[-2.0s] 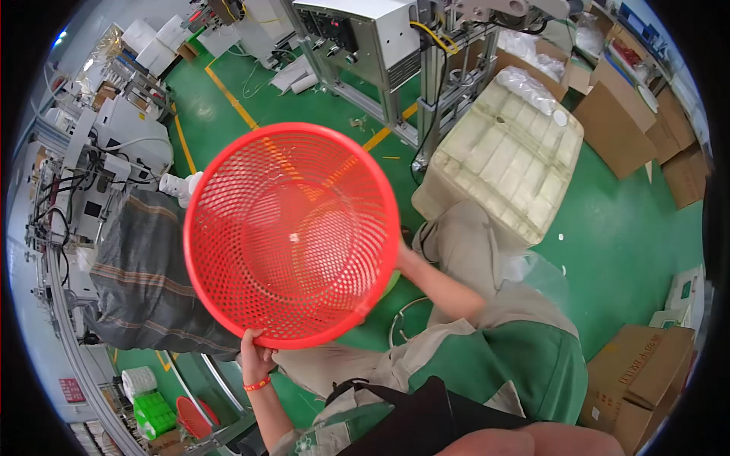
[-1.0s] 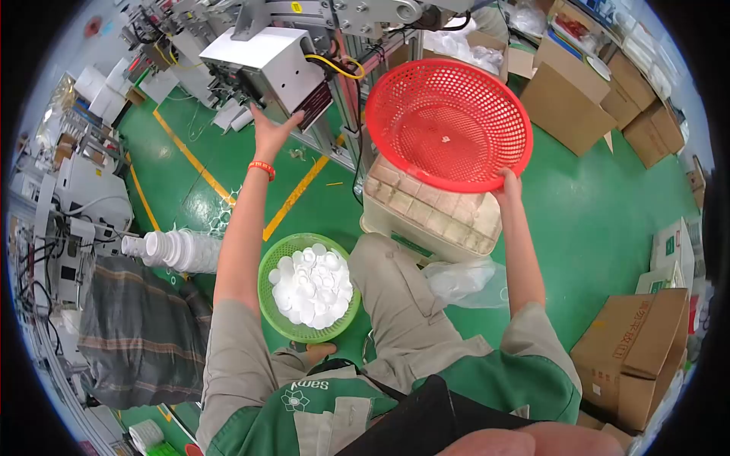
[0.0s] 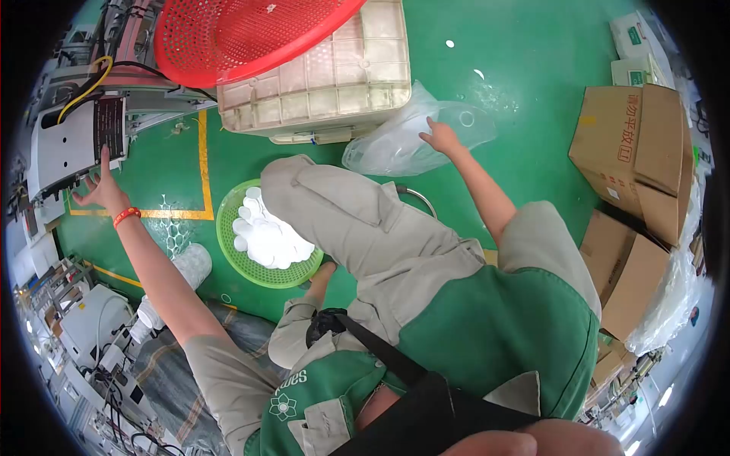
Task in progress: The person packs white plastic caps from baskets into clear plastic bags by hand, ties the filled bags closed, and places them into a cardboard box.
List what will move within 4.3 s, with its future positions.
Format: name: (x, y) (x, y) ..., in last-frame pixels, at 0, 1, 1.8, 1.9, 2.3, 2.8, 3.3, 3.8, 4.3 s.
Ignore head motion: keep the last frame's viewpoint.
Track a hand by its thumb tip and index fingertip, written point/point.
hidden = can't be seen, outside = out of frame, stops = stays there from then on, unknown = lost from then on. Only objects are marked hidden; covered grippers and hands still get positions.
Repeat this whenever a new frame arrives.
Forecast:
green plastic basket: (268, 235) (268, 235) (268, 235) (268, 235) (273, 225) (257, 242) (248, 316) (291, 329) (291, 329)
clear plastic bag: (416, 139) (381, 249) (196, 319) (203, 315) (255, 328) (290, 360) (286, 436) (247, 426) (208, 419)
pile of white plastic caps: (269, 233) (269, 233) (269, 233) (269, 233) (275, 221) (264, 235) (243, 297) (299, 307) (299, 307)
left hand: (109, 149)/(78, 188) (345, 371)/(347, 359) (281, 368)/(228, 400) (261, 350)/(223, 352) (268, 349)/(271, 343) (275, 377)/(273, 380) outside (175, 432)/(185, 431) (204, 445)/(194, 446)
right hand: (421, 133)/(428, 121) (313, 97)/(315, 94) (110, 287)/(117, 285) (122, 285)/(126, 284) (247, 210)/(256, 192) (263, 226)/(264, 217) (286, 323)/(282, 305) (351, 389)/(368, 334) (164, 426)/(155, 416)

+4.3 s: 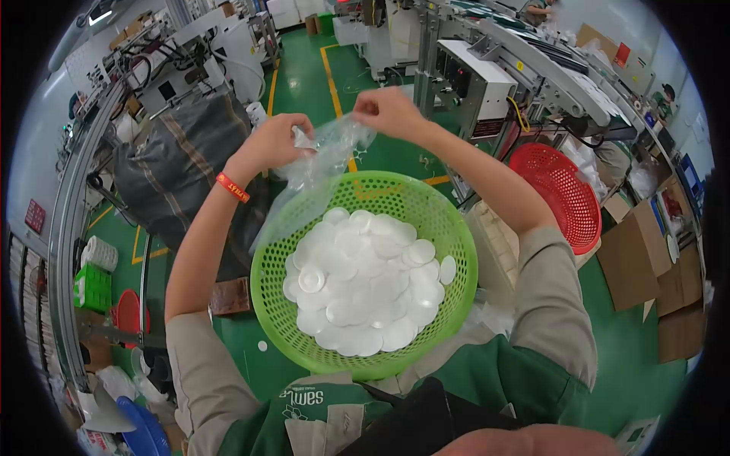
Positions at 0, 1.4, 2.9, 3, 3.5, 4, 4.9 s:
green plastic basket: (364, 275) (364, 275) (392, 315) (394, 318) (401, 332) (402, 333) (412, 331)
clear plastic bag: (314, 171) (334, 153) (355, 210) (355, 213) (366, 251) stops
pile of white plastic caps: (365, 282) (365, 282) (386, 297) (388, 300) (393, 319) (388, 309) (398, 305)
left hand: (310, 152)/(305, 137) (277, 148)/(278, 150) (317, 224)/(320, 226) (317, 230)/(318, 233) (335, 260)/(339, 261) (336, 269)/(339, 269) (349, 286)/(353, 285)
right hand: (354, 119)/(363, 116) (384, 125)/(385, 131) (398, 197)/(395, 201) (394, 197)/(389, 200) (403, 238)/(397, 242) (391, 236)/(387, 242) (396, 239)/(390, 243)

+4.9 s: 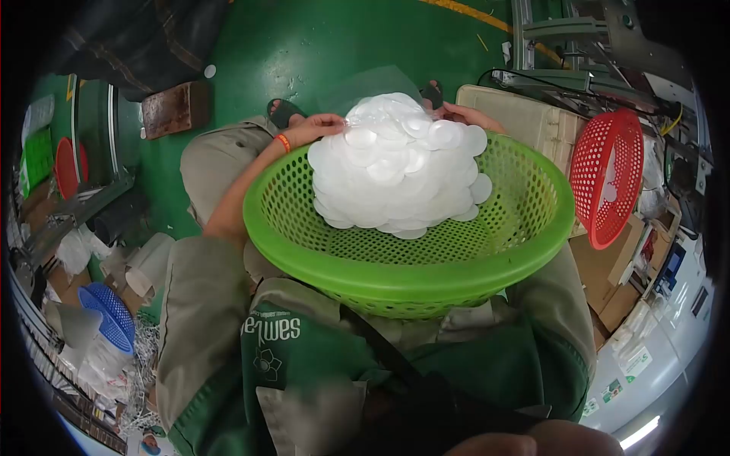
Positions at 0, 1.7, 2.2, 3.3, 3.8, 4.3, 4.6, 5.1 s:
green plastic basket: (408, 222) (416, 230) (409, 218) (427, 234) (427, 224) (415, 224) (426, 234) (434, 237)
pile of white plastic caps: (396, 165) (386, 147) (379, 146) (397, 143) (399, 155) (385, 138) (401, 146) (396, 138)
left hand: (340, 127)/(347, 125) (336, 120)/(342, 119) (328, 127)/(338, 116) (350, 123)/(354, 113) (354, 138)/(359, 133) (342, 110)/(348, 103) (348, 135)/(357, 123) (351, 129)/(357, 127)

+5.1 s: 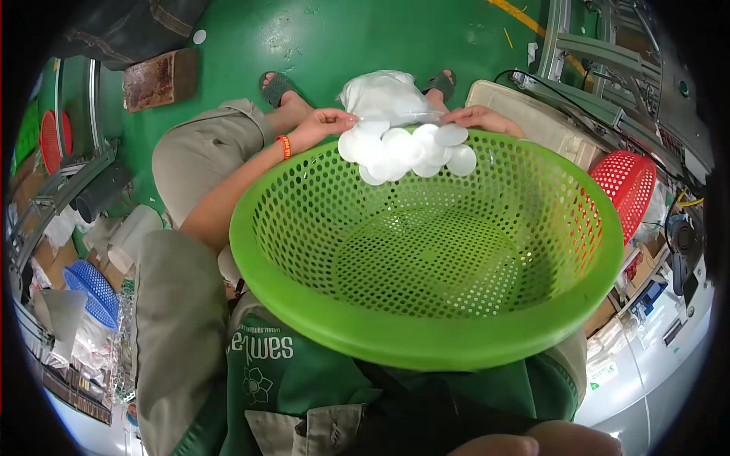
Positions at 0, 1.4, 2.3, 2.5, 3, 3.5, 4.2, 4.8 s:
green plastic basket: (425, 249) (399, 50) outside stops
clear plastic bag: (384, 98) hidden (393, 70) (398, 83) outside (388, 410) (401, 326) (411, 390)
single white plastic cap: hidden (405, 13) (414, 8) (471, 31) hidden hidden hidden hidden
left hand: (351, 128)/(359, 125) (352, 113)/(358, 113) (368, 68)/(374, 74) (374, 61)/(387, 66) unknown
right hand: (461, 128)/(446, 125) (494, 55)/(486, 40) (407, 13)/(416, 10) (457, 29)/(454, 20) (557, 362)/(589, 371) (383, 445)/(380, 425) unknown

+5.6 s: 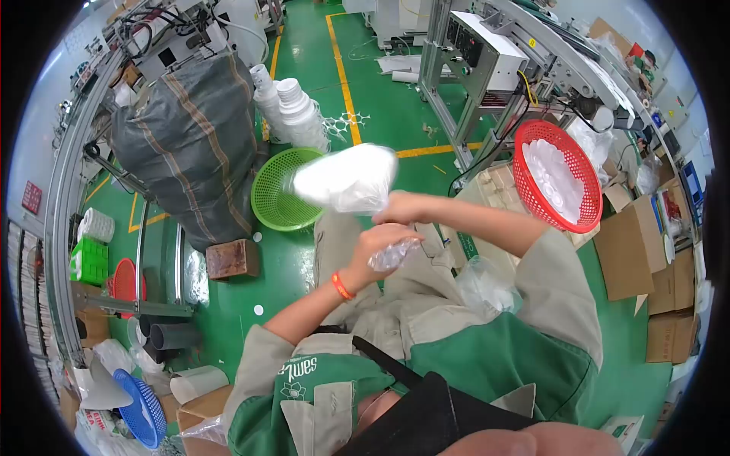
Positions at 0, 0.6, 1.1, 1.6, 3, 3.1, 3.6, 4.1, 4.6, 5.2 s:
clear plastic bag: (354, 188) (359, 221) (377, 250) (378, 256) (383, 248) (381, 247) (378, 248) (384, 254) (347, 266) (205, 244)
left hand: (404, 239)/(412, 228) (389, 226)/(370, 175) (391, 248)/(375, 198) (394, 258)/(378, 197) (382, 236)/(383, 226) (380, 237)/(382, 229) (377, 233)/(385, 232) (381, 248)/(356, 227) (390, 277)/(397, 261) (343, 236)/(332, 222)
right hand: (376, 214)/(383, 217) (382, 212)/(379, 203) (395, 241)/(377, 223) (389, 257)/(384, 247) (397, 243)/(403, 228) (398, 236)/(404, 223) (391, 244)/(392, 234) (392, 251)/(405, 250) (409, 262)/(432, 256) (228, 187)/(239, 194)

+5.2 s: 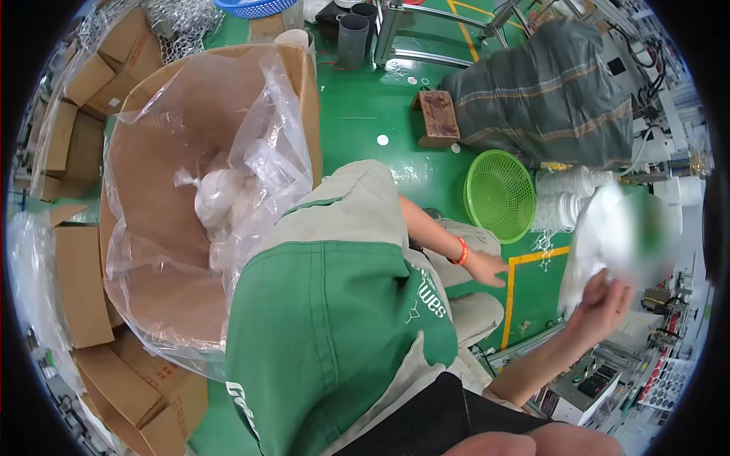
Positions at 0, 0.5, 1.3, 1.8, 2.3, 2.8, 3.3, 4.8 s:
red plastic basket: (490, 443) (490, 443) (488, 441) (475, 437) (520, 323) (491, 290) hidden (505, 354)
green plastic basket: (500, 196) (500, 196) (500, 196) (511, 201) (498, 200) (509, 193) (540, 304) (472, 450)
clear plastic bag: (599, 245) (433, 304) hidden hidden hidden hidden hidden hidden
left hand: (500, 286)/(507, 271) (491, 297)/(503, 290) (487, 224)/(481, 227) (488, 216)/(487, 218) (477, 202)/(471, 209) (487, 185)/(483, 187) (511, 261)/(504, 257) (552, 399)/(583, 381)
right hand: (620, 274)/(611, 277) (574, 244)/(565, 227) (462, 451)/(458, 436) outside (480, 371)/(481, 364) (460, 307)/(459, 305) (514, 373)/(512, 356) (395, 451)/(395, 446)

